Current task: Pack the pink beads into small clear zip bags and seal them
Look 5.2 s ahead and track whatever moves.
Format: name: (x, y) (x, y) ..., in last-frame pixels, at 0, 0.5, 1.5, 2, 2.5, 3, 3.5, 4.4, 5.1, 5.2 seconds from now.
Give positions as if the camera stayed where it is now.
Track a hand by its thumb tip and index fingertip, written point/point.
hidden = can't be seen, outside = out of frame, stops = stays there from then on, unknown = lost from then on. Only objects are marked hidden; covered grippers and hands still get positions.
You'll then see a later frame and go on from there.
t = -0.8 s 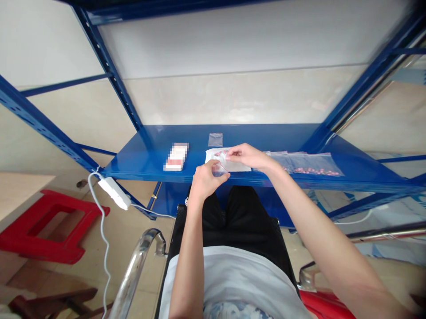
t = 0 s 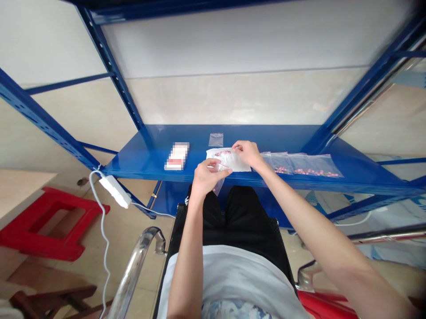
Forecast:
right hand: (236, 150)/(231, 151) (232, 153)/(228, 153) (228, 152)/(226, 153) (230, 152)/(226, 153) (220, 161)/(222, 163) (222, 158)/(222, 159) (227, 154)/(224, 154) (224, 158)/(224, 159) (227, 152)/(224, 153) (224, 153)/(222, 155)

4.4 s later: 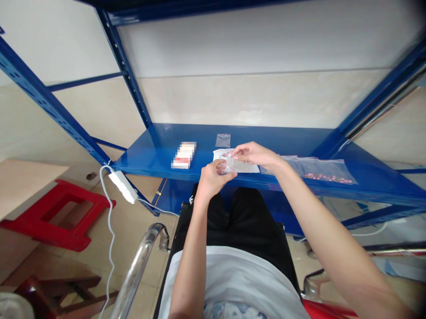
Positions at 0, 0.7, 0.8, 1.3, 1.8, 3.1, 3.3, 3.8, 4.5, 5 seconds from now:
small clear zip bag: (224, 169) (221, 169) (221, 168) (222, 168) (220, 168) (223, 169) (222, 169) (223, 170) (224, 177) (234, 175)
right hand: (231, 158)/(231, 159) (234, 152)/(231, 153) (231, 153)/(229, 155) (227, 155)/(229, 160) (235, 150)/(231, 150) (240, 150)/(237, 151) (239, 151)/(235, 152) (234, 163)/(233, 164) (229, 171)/(228, 171) (244, 166)/(247, 165)

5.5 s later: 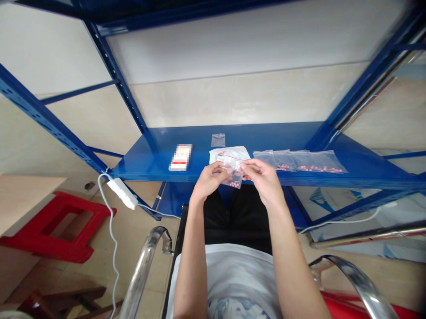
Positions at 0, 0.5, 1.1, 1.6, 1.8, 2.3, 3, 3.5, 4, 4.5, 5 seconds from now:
small clear zip bag: (233, 175) (233, 176) (238, 176) (237, 177) (238, 178) (240, 178) (255, 174) (292, 147) (289, 154) (282, 158) (279, 159)
left hand: (235, 170)/(231, 169) (229, 161)/(229, 167) (235, 163)/(233, 168) (240, 168)/(238, 171) (240, 168)/(237, 172) (242, 169)/(239, 174) (247, 158)/(248, 163) (282, 146)/(277, 138) (275, 153)/(279, 146) (265, 151)/(266, 148) (212, 143)/(212, 136)
right hand: (238, 165)/(240, 166) (241, 164)/(240, 170) (242, 164)/(241, 169) (240, 166)/(240, 172) (240, 167)/(241, 172) (241, 170)/(241, 175) (256, 176)/(255, 171) (290, 151)/(295, 150) (293, 160)/(294, 156) (296, 153)/(297, 151) (227, 142)/(223, 144)

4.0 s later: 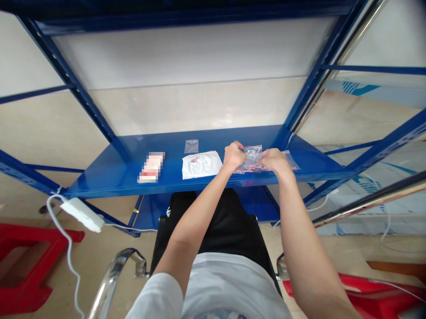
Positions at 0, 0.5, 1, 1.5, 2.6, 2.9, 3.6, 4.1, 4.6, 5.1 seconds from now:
small clear zip bag: (252, 158) (246, 162) stops
small clear zip bag: (192, 146) (192, 146) (191, 147) (190, 143) (199, 175) (197, 175) (190, 182) stops
left hand: (243, 157)/(245, 150) (233, 155)/(234, 153) (185, 150)/(185, 143) (182, 145)/(186, 140) (200, 187)/(194, 164) (193, 189)/(193, 170) (198, 187)/(193, 169) (195, 187)/(191, 175) (194, 186)/(185, 176) (194, 184)/(186, 173)
right hand: (258, 162)/(259, 158) (259, 155)/(261, 153) (198, 149)/(196, 150) (195, 145)/(192, 141) (205, 171)/(211, 174) (203, 173)/(207, 177) (188, 180)/(192, 186) (186, 183)/(190, 191) (196, 159)/(194, 160) (196, 160)/(193, 163)

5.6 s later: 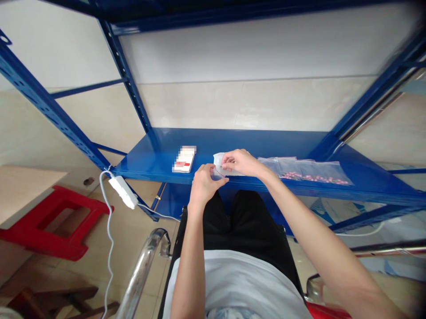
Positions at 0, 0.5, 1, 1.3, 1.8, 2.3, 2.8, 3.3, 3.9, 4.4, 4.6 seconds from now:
small clear zip bag: (217, 174) (217, 174) (215, 173) (216, 174) (217, 174) (217, 174) (215, 174) (214, 182) (213, 184) (212, 178) (213, 178)
right hand: (224, 166)/(222, 168) (219, 172)/(219, 176) (228, 157)/(225, 158) (229, 158)/(225, 160) (218, 171)/(221, 175) (225, 155)/(222, 156) (225, 157)/(222, 159) (215, 171)/(220, 178) (226, 156)/(223, 156) (218, 166)/(219, 168) (214, 173)/(218, 178)

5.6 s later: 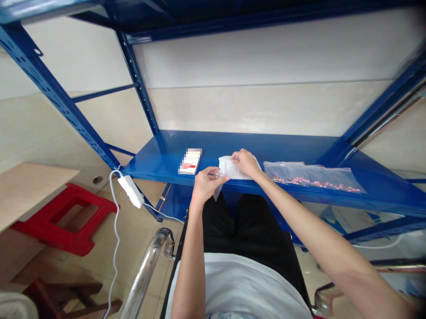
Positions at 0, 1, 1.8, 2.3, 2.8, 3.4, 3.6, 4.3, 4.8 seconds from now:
small clear zip bag: (218, 184) (216, 184) (216, 184) (224, 183) (227, 186) (232, 187) (233, 188) (239, 185) (240, 185)
left hand: (230, 177)/(221, 170) (229, 176)/(221, 170) (229, 177)/(221, 169) (240, 183)/(232, 173) (241, 186)/(233, 172) (235, 177)/(234, 168) (234, 175)/(233, 169) (235, 172)/(229, 174) (235, 173)/(231, 175)
right hand: (235, 160)/(231, 161) (237, 158)/(234, 159) (232, 160)/(232, 161) (227, 176)/(230, 178) (232, 182)/(236, 185) (241, 177)/(245, 180) (241, 177)/(246, 180) stops

